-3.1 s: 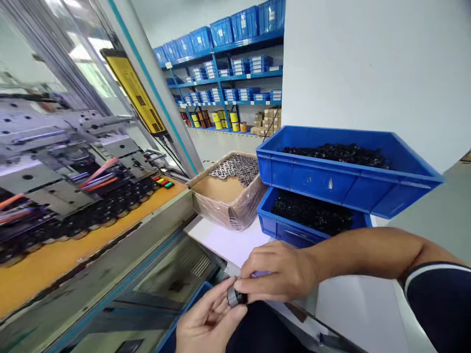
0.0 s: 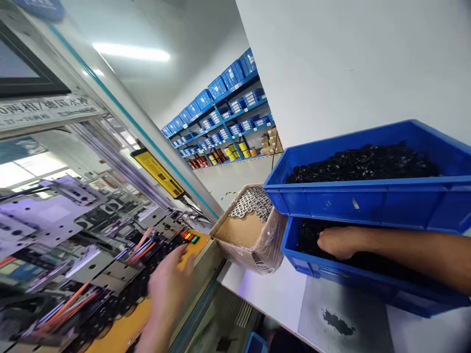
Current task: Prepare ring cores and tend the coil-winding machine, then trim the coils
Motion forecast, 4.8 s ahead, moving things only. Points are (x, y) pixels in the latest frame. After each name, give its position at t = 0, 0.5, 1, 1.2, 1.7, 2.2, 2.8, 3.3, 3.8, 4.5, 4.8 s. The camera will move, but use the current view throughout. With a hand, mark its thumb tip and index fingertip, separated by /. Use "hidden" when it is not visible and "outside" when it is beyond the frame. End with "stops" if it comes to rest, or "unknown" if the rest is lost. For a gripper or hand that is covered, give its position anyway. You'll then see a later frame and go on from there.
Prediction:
silver metal ring core: hidden hidden (230, 288) outside outside outside outside outside outside outside outside
left hand: (190, 257)/(186, 251) (247, 215)/(243, 215) (232, 290)/(231, 277) outside outside outside outside outside outside outside outside

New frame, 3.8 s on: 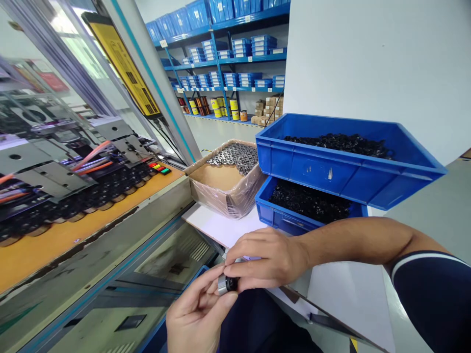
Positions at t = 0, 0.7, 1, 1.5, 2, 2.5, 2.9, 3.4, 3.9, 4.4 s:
silver metal ring core: (223, 284) (228, 286) (234, 293) (233, 302) (216, 296) (206, 290) (209, 284) (227, 282) (233, 284) (235, 286)
black plastic core insert: hidden hidden hidden hidden hidden hidden (234, 243) (237, 277) (241, 283) hidden
left hand: (236, 288)/(220, 267) (239, 295)/(222, 269) (251, 312)/(239, 280) (247, 320)/(232, 282) (221, 297)/(214, 297) (217, 294)/(207, 280) (222, 287)/(209, 267) (241, 284)/(227, 265) (248, 288)/(231, 269) (237, 289)/(230, 280)
right hand: (235, 292)/(227, 275) (238, 298)/(232, 274) (254, 304)/(240, 292) unknown

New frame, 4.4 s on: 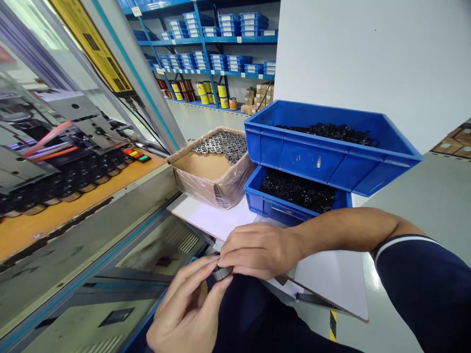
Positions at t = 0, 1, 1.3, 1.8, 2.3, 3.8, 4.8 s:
silver metal ring core: (222, 273) (109, 255) outside hidden hidden hidden hidden
left hand: (225, 275)/(217, 267) (114, 249)/(107, 245) outside (144, 180)/(137, 176) (234, 167)/(232, 167) (215, 283)/(202, 267) (224, 281)/(208, 260)
right hand: (232, 272)/(220, 265) (245, 228)/(234, 208) unknown

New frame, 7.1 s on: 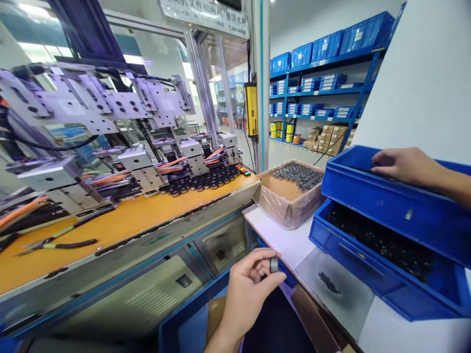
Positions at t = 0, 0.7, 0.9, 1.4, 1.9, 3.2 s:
silver metal ring core: (274, 265) (298, 268) (301, 265) (297, 267) (298, 267) (305, 264)
left hand: (285, 272)/(278, 254) (311, 276)/(298, 255) (309, 276)/(298, 255) (306, 278)/(295, 255) (309, 277)/(296, 257) (296, 268)/(298, 257)
right hand: (377, 149)/(367, 159) (313, 265)/(307, 262) (315, 266)/(306, 260) (310, 273)/(305, 262) (310, 278)/(305, 264) (313, 271)/(304, 257)

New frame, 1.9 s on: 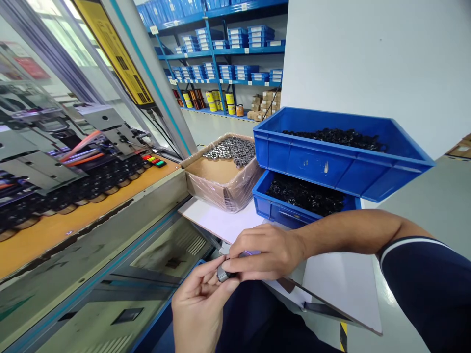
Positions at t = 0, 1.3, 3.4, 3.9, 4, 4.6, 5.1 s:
silver metal ring core: (222, 274) (232, 265) hidden hidden hidden hidden hidden
left hand: (239, 275)/(223, 259) (226, 270)/(225, 258) unknown

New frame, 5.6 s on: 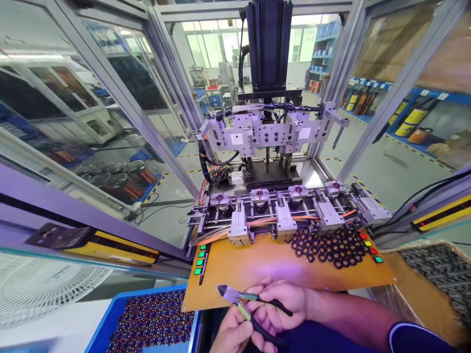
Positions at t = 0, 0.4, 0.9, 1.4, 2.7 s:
black-handled wire cutters: (245, 305) (277, 236) (234, 191) (231, 192) (272, 186)
left hand: (247, 313)/(266, 297) (240, 286)/(240, 277) (238, 276)/(240, 276) (238, 273)/(238, 275) unknown
right hand: (254, 300)/(248, 322) (278, 240)/(266, 239) (226, 193)/(227, 196) (216, 195)/(222, 197) (259, 188)/(265, 189)

